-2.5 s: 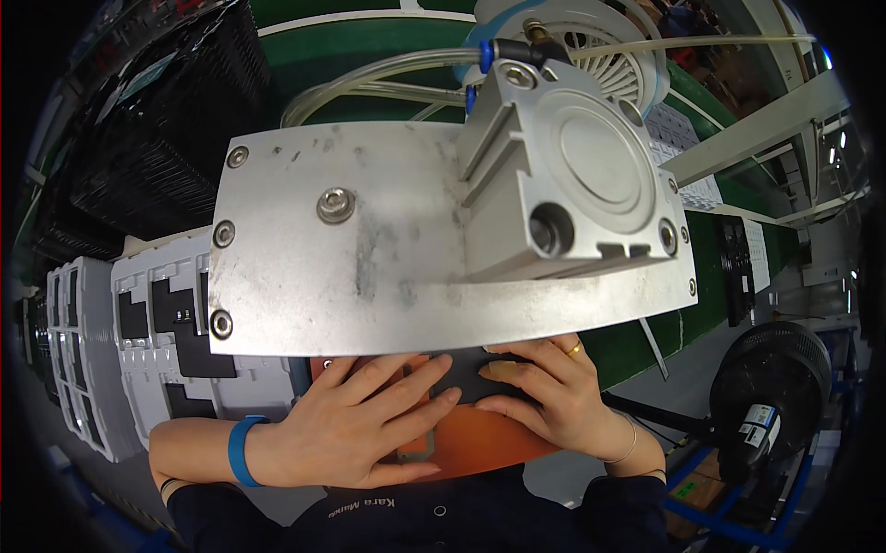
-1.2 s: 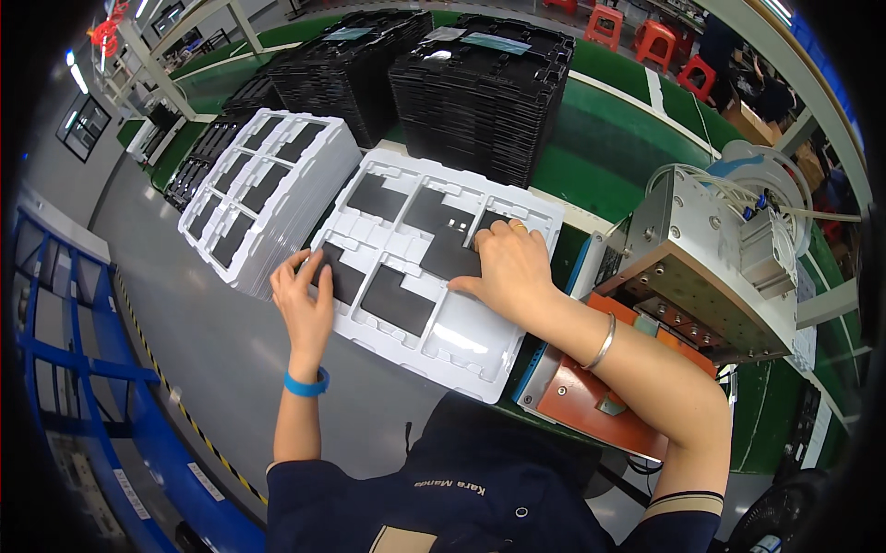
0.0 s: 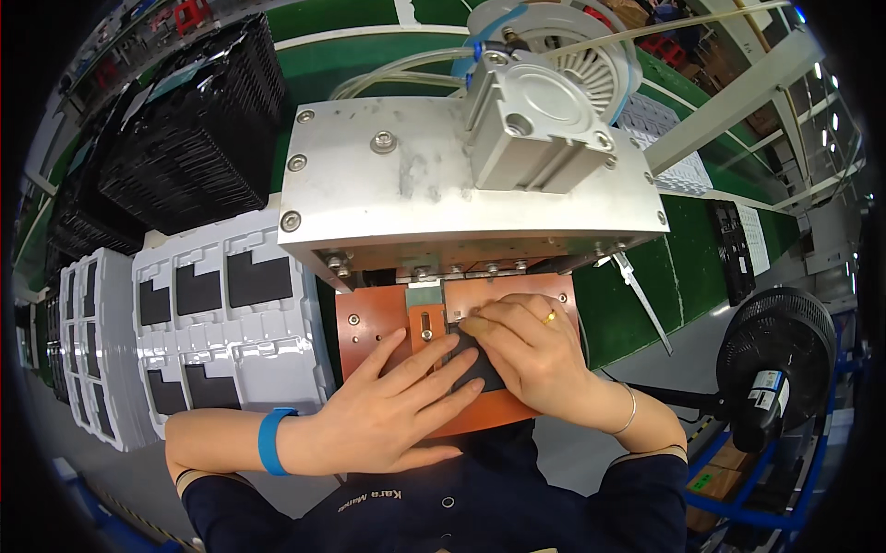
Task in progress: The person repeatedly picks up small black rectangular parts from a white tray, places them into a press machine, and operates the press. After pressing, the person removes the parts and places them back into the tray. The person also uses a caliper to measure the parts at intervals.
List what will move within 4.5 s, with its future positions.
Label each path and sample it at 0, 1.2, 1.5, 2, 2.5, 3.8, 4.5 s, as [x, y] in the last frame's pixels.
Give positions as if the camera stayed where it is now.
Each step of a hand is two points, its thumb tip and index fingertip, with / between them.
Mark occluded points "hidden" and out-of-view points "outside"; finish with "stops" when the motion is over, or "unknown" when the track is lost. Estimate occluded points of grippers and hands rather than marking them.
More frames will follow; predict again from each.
black flat part with tabs: [478, 362] [487, 343] [481, 324] [486, 330] [491, 338] [537, 337] [433, 421]
left hand: [456, 453]/[473, 388] [451, 458]/[467, 377] [450, 440]/[464, 360] [452, 441]/[461, 368] [454, 439]/[463, 368] [439, 415]/[450, 374] [410, 431]/[388, 444]
right hand: [490, 345]/[473, 319] [497, 378]/[503, 342] [495, 359]/[503, 325] [495, 366]/[510, 339] [495, 370]/[513, 344] [561, 333]/[585, 313] [471, 304]/[463, 273]

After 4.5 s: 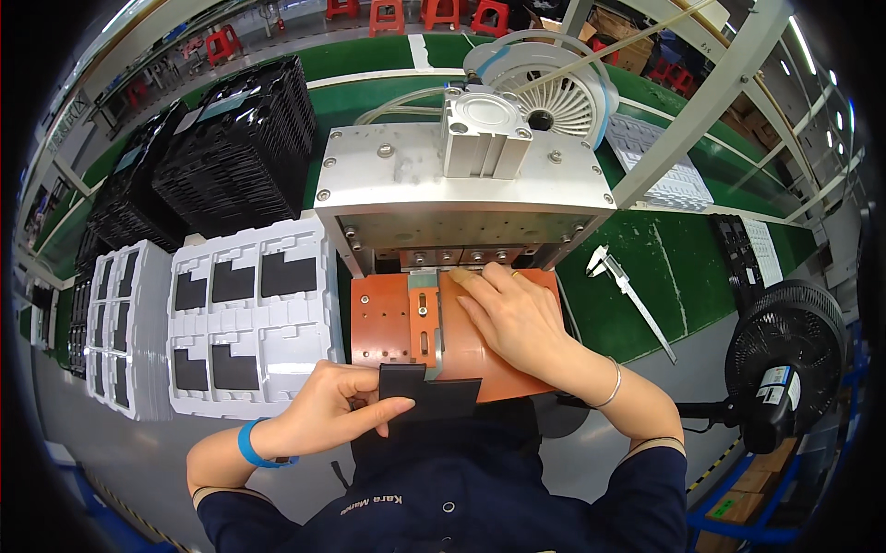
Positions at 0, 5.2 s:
white plastic tray: [246, 321] [108, 320]
left hand: [406, 405]/[385, 417] [143, 380]/[124, 362]
right hand: [466, 300]/[459, 272] [777, 461]/[787, 354]

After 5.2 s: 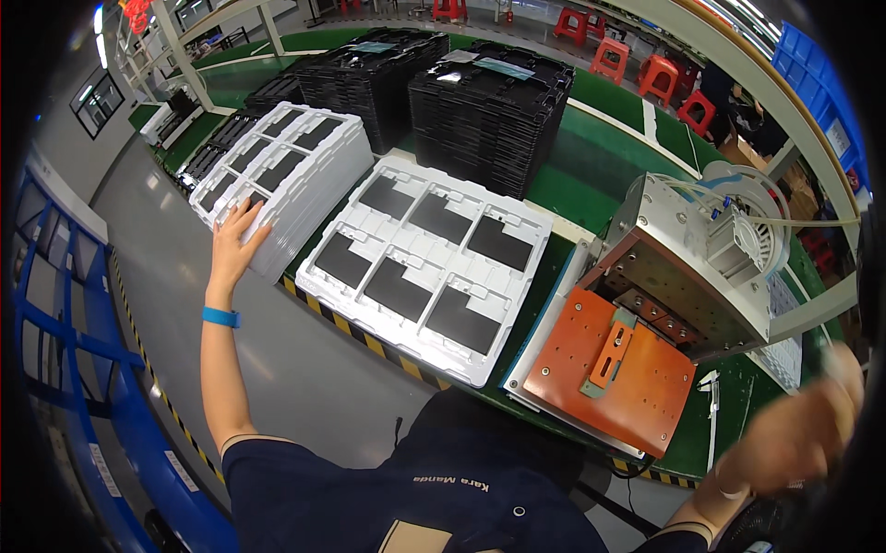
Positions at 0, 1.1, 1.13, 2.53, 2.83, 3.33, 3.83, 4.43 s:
black flat part with tabs: [500, 243] [543, 290] [563, 307] [631, 384] [640, 381] [647, 351] [641, 358] [637, 367]
left hand: [268, 232]/[258, 205] [434, 184]/[411, 194] [446, 194]/[422, 204] [554, 454]/[597, 415] [553, 457]/[599, 411] [568, 432]/[609, 378] [573, 429]/[608, 383] [569, 430]/[603, 387]

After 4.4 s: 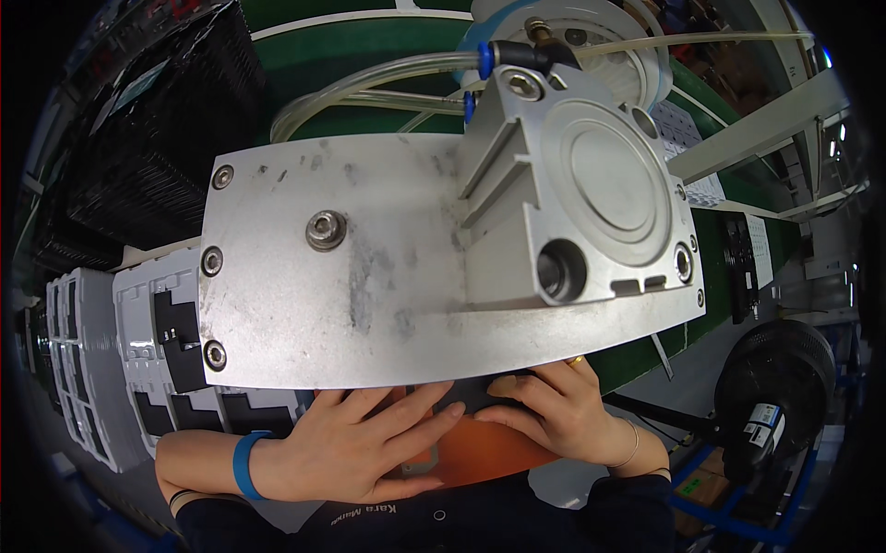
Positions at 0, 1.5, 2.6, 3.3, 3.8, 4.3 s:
black flat part with tabs: [476, 391] [405, 456] [404, 394] stops
digital caliper: [660, 354] [660, 354] [569, 410] [560, 408] [550, 426] [540, 412]
left hand: [436, 484]/[449, 416] [412, 502]/[421, 488] [434, 437]/[441, 414] stops
right hand: [482, 416]/[495, 392] [561, 406]/[569, 395] [564, 417]/[595, 378] [552, 416]/[582, 382] [546, 434]/[576, 403] [550, 428]/[581, 397]

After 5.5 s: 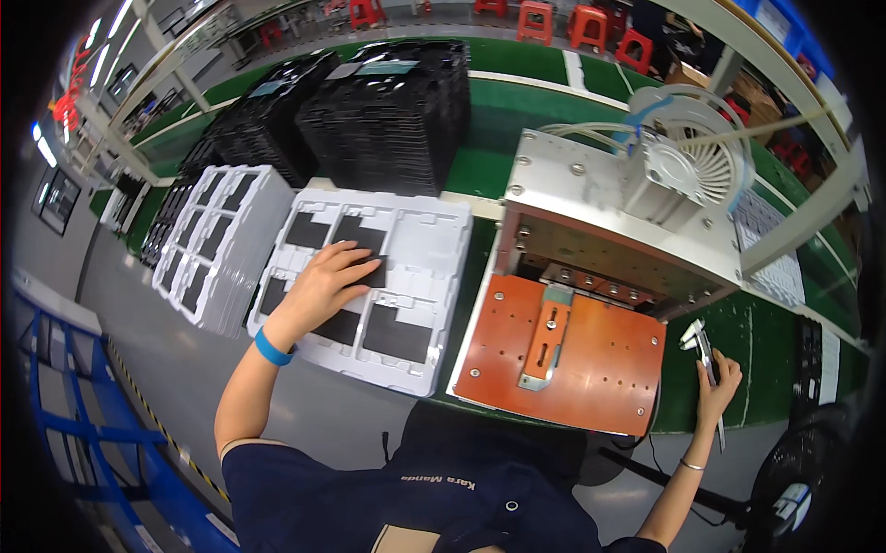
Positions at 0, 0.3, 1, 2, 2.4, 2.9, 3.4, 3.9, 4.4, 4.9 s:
black flat part with tabs: [365, 271] [370, 255] [588, 362] [575, 363] [575, 363] [578, 367] [586, 343] [585, 349] [584, 355] [583, 358]
left hand: [363, 294]/[374, 262] [360, 280]/[375, 243] [550, 409]/[586, 377] [535, 431]/[569, 393] [533, 430]/[567, 393] [530, 427]/[563, 391] [543, 433]/[570, 362] [542, 434]/[568, 370] stops
right hand: [702, 366]/[717, 353] [710, 371]/[727, 356] [605, 362]/[607, 348] [589, 358]/[585, 334] [588, 359]/[585, 329] [588, 364]/[588, 332] [584, 381]/[598, 350] [584, 384]/[600, 357] stops

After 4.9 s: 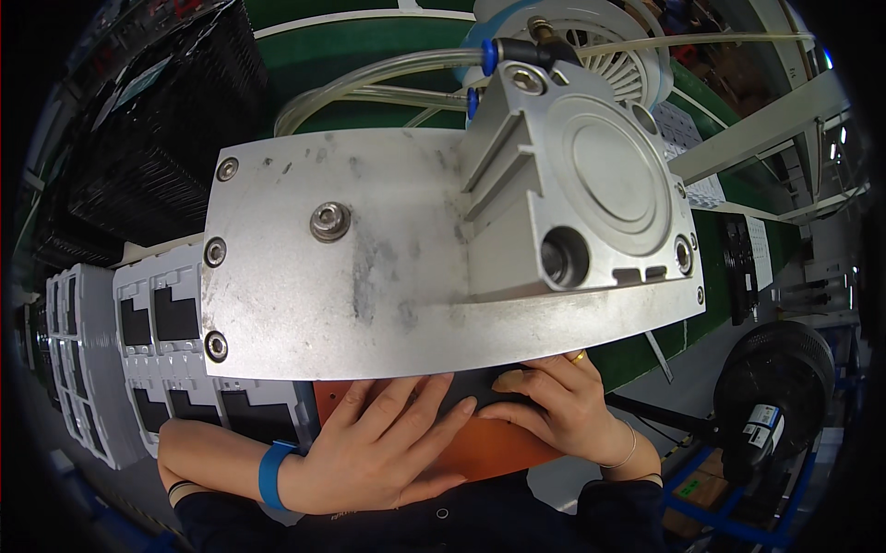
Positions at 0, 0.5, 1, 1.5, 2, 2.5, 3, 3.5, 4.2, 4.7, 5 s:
black flat part with tabs: [476, 386] [479, 370] [375, 441] [230, 314] stops
black flat part with tabs: [174, 317] [174, 317] [174, 317] [174, 317] [181, 298] [128, 327] [509, 407] [471, 417] [470, 413] [476, 375] [474, 370]
black flat part with tabs: [194, 408] [194, 408] [194, 408] [194, 408] [220, 414] [203, 410] [257, 364] [246, 369] stops
left hand: [457, 482]/[462, 410] [451, 463]/[460, 396] [333, 441]/[330, 411] [193, 310]/[173, 288] [228, 393]/[211, 391] [216, 383]/[196, 388] [278, 331]/[245, 329] [439, 502]/[464, 435] [437, 501]/[459, 439] [435, 495]/[453, 406] [441, 481]/[455, 400]
right hand: [486, 413]/[501, 386] [491, 404]/[500, 379] [464, 459]/[482, 411] [379, 483]/[356, 464] [199, 315]/[202, 269] [159, 319]/[143, 306] [519, 405]/[523, 373] [487, 391]/[465, 368] [477, 385]/[458, 361] [490, 410]/[497, 376] [490, 407]/[498, 374]

